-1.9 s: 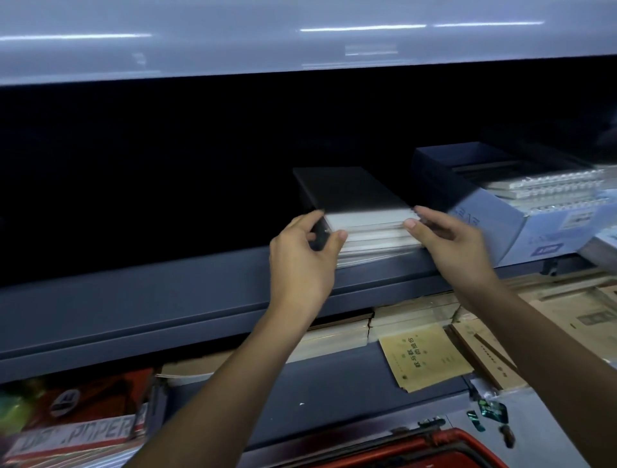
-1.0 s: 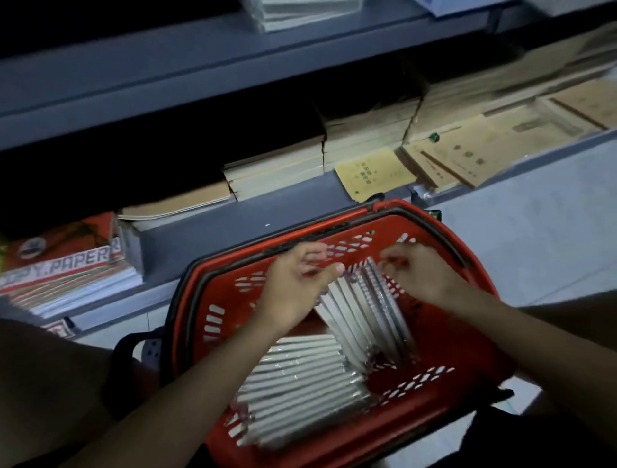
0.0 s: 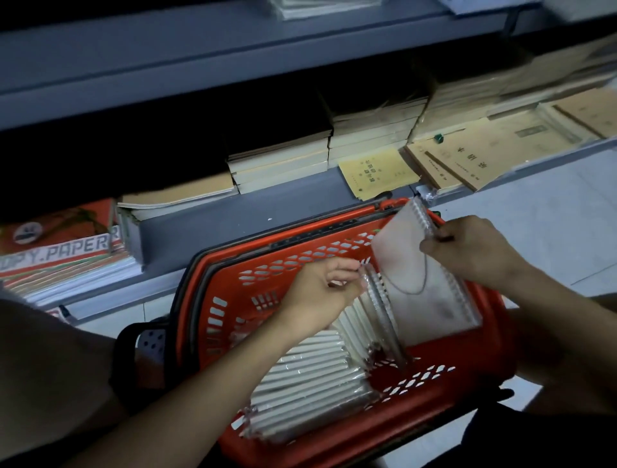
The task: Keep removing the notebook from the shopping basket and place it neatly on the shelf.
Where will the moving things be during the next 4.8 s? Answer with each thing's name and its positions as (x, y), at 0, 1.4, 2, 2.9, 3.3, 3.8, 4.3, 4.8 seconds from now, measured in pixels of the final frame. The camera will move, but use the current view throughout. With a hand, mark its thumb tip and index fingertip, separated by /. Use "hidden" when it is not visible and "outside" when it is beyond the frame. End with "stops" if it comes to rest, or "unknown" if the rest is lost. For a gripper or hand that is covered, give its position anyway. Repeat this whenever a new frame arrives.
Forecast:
white spiral notebook in plastic wrap: (424, 275) (335, 80) outside outside stops
white spiral notebook in plastic wrap: (389, 311) (389, 311) (389, 311) (389, 311) (389, 311) (386, 301) (387, 301) (450, 253)
left hand: (366, 281)/(365, 267) (276, 133)/(260, 76) outside outside (345, 126)/(328, 106) (367, 279)/(361, 272) (359, 281)/(355, 274) (448, 284)/(426, 241)
right hand: (425, 241)/(452, 258) (436, 109)/(427, 84) outside outside (398, 133)/(401, 129) (377, 284)/(391, 308) (379, 296)/(384, 306) (471, 197)/(468, 224)

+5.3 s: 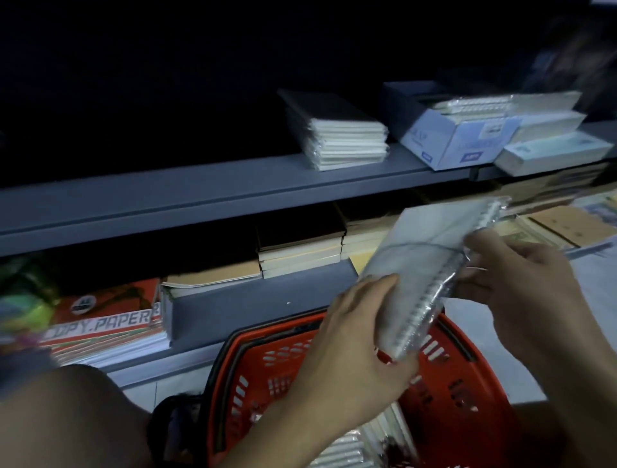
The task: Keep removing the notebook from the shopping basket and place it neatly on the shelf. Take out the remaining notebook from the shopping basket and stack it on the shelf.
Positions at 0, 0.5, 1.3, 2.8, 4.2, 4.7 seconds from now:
white spiral notebook in plastic wrap: (429, 270) (377, 215) (375, 133) (343, 104) stops
white spiral notebook in plastic wrap: (388, 378) (388, 378) (388, 378) (388, 378) (449, 328) (380, 296)
left hand: (423, 343)/(406, 269) (342, 253)/(350, 238) (327, 160)/(321, 141) (330, 191)/(316, 169) (397, 347)/(384, 329) (345, 309)/(330, 293)
right hand: (461, 235)/(444, 249) (423, 238)/(404, 238) (419, 179)/(410, 162) (414, 181)/(411, 176) (486, 325)/(461, 321) (420, 311)/(416, 283)

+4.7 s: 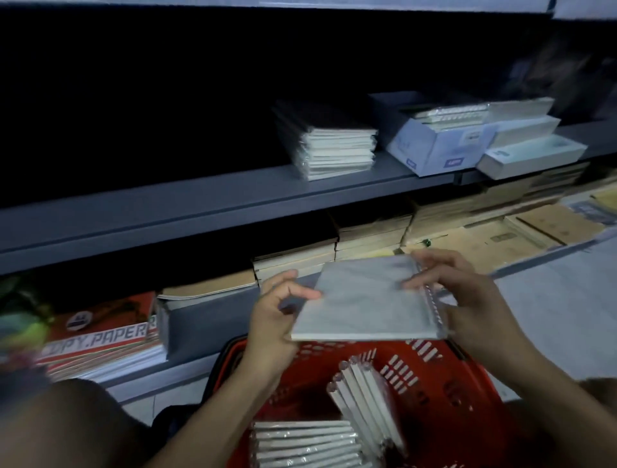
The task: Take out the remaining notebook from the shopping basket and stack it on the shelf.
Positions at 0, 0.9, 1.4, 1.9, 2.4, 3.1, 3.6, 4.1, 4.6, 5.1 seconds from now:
white spiral notebook in plastic wrap: (368, 299) (370, 273) (364, 234) (339, 126) (328, 124) (329, 115) stops
white spiral notebook in plastic wrap: (380, 400) (380, 400) (380, 400) (380, 400) (380, 400) (380, 400) (380, 400) (382, 400) (416, 388) (417, 325)
left hand: (335, 313)/(320, 298) (350, 315)/(356, 286) (346, 289)/(327, 244) (325, 142)/(312, 119) (320, 133)/(298, 122) (321, 139)/(298, 126) (347, 347)/(335, 330) (353, 367)/(343, 353) (347, 364)/(340, 350) (341, 335)/(337, 322)
right hand: (406, 312)/(400, 285) (420, 275)/(421, 242) (420, 270)/(417, 243) (386, 132)/(384, 131) (371, 134)/(375, 130) (374, 144)/(382, 137) (384, 340)/(392, 352) (377, 407)/(387, 417) (420, 376)/(430, 386) (477, 318)/(459, 311)

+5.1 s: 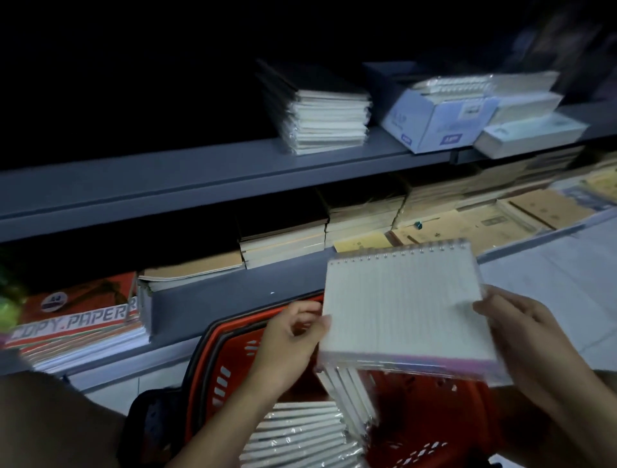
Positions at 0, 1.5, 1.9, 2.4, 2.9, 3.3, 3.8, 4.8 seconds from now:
white spiral notebook in plastic wrap: (407, 309) (221, 162) (199, 136) (199, 136) (206, 144) stops
white spiral notebook in plastic wrap: (362, 396) (362, 396) (362, 396) (362, 396) (362, 396) (362, 396) (359, 375) (393, 322)
left hand: (328, 319)/(324, 305) (178, 193)/(158, 171) (176, 152)/(151, 148) (171, 153)/(146, 145) (175, 150)/(150, 144) (300, 297)/(289, 289) (325, 345)/(323, 337) (326, 329)/(332, 337)
right hand: (469, 302)/(451, 295) (268, 177)/(271, 174) (224, 135)/(253, 149) (219, 153)/(242, 156) (238, 143)/(264, 141) (337, 288)/(349, 301) (360, 392)/(362, 387) (417, 301)/(408, 273)

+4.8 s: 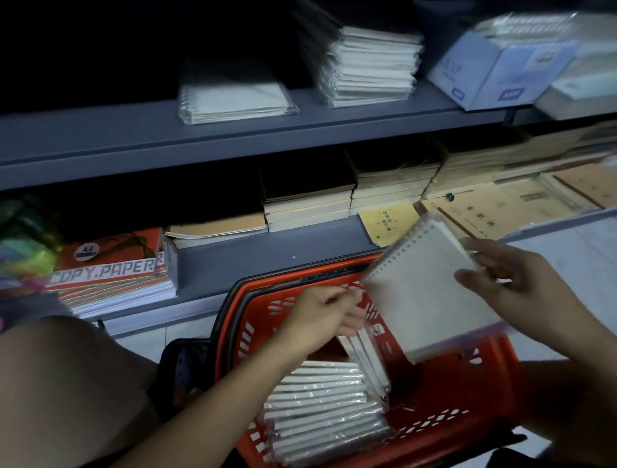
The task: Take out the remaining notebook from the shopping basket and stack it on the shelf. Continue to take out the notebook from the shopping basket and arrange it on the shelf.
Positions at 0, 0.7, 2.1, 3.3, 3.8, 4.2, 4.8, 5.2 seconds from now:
white spiral notebook in plastic wrap: (434, 290) (286, 198) (225, 69) (229, 84) stops
white spiral notebook in plastic wrap: (374, 362) (374, 362) (374, 362) (374, 362) (378, 344) (389, 336) (435, 297) (354, 296)
left hand: (358, 293)/(362, 302) (240, 233)/(263, 196) (204, 93)/(170, 66) (362, 312)/(352, 295) (358, 311)/(351, 306) (358, 311)/(351, 307) (352, 289)/(355, 306) (297, 243)/(346, 282)
right hand: (461, 270)/(453, 241) (354, 231)/(353, 193) (275, 93)/(286, 86) (374, 326)/(376, 332) (377, 363)/(385, 367) (395, 347)/(398, 338) (456, 283)/(442, 282) (371, 326)/(348, 280)

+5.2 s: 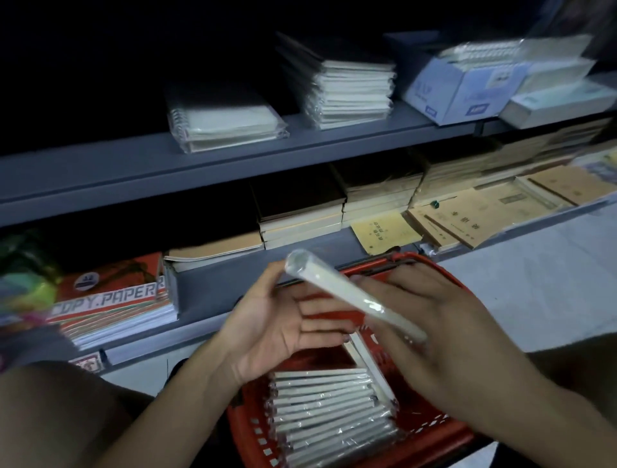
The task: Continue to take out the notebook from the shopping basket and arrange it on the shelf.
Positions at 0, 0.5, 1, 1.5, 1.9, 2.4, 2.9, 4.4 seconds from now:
white spiral notebook in plastic wrap: (355, 294) (293, 274) (260, 217) (228, 114) (215, 106) (216, 90) (221, 104) (221, 104)
white spiral notebook in plastic wrap: (375, 369) (375, 369) (375, 369) (375, 369) (375, 369) (375, 369) (375, 369) (400, 327)
left hand: (299, 252)/(345, 286) (247, 279)/(274, 271) (224, 262)/(214, 205) (190, 138)/(172, 122) (188, 140)/(152, 115) (184, 111)/(161, 97) (286, 243)/(283, 232) (346, 305)/(350, 305)
right hand: (372, 321)/(347, 281) (334, 285)/(331, 256) (317, 234)/(321, 202) (281, 140)/(273, 109) (265, 133)/(281, 115) (264, 110)/(275, 102) (358, 266)/(362, 254) (408, 319)/(406, 323)

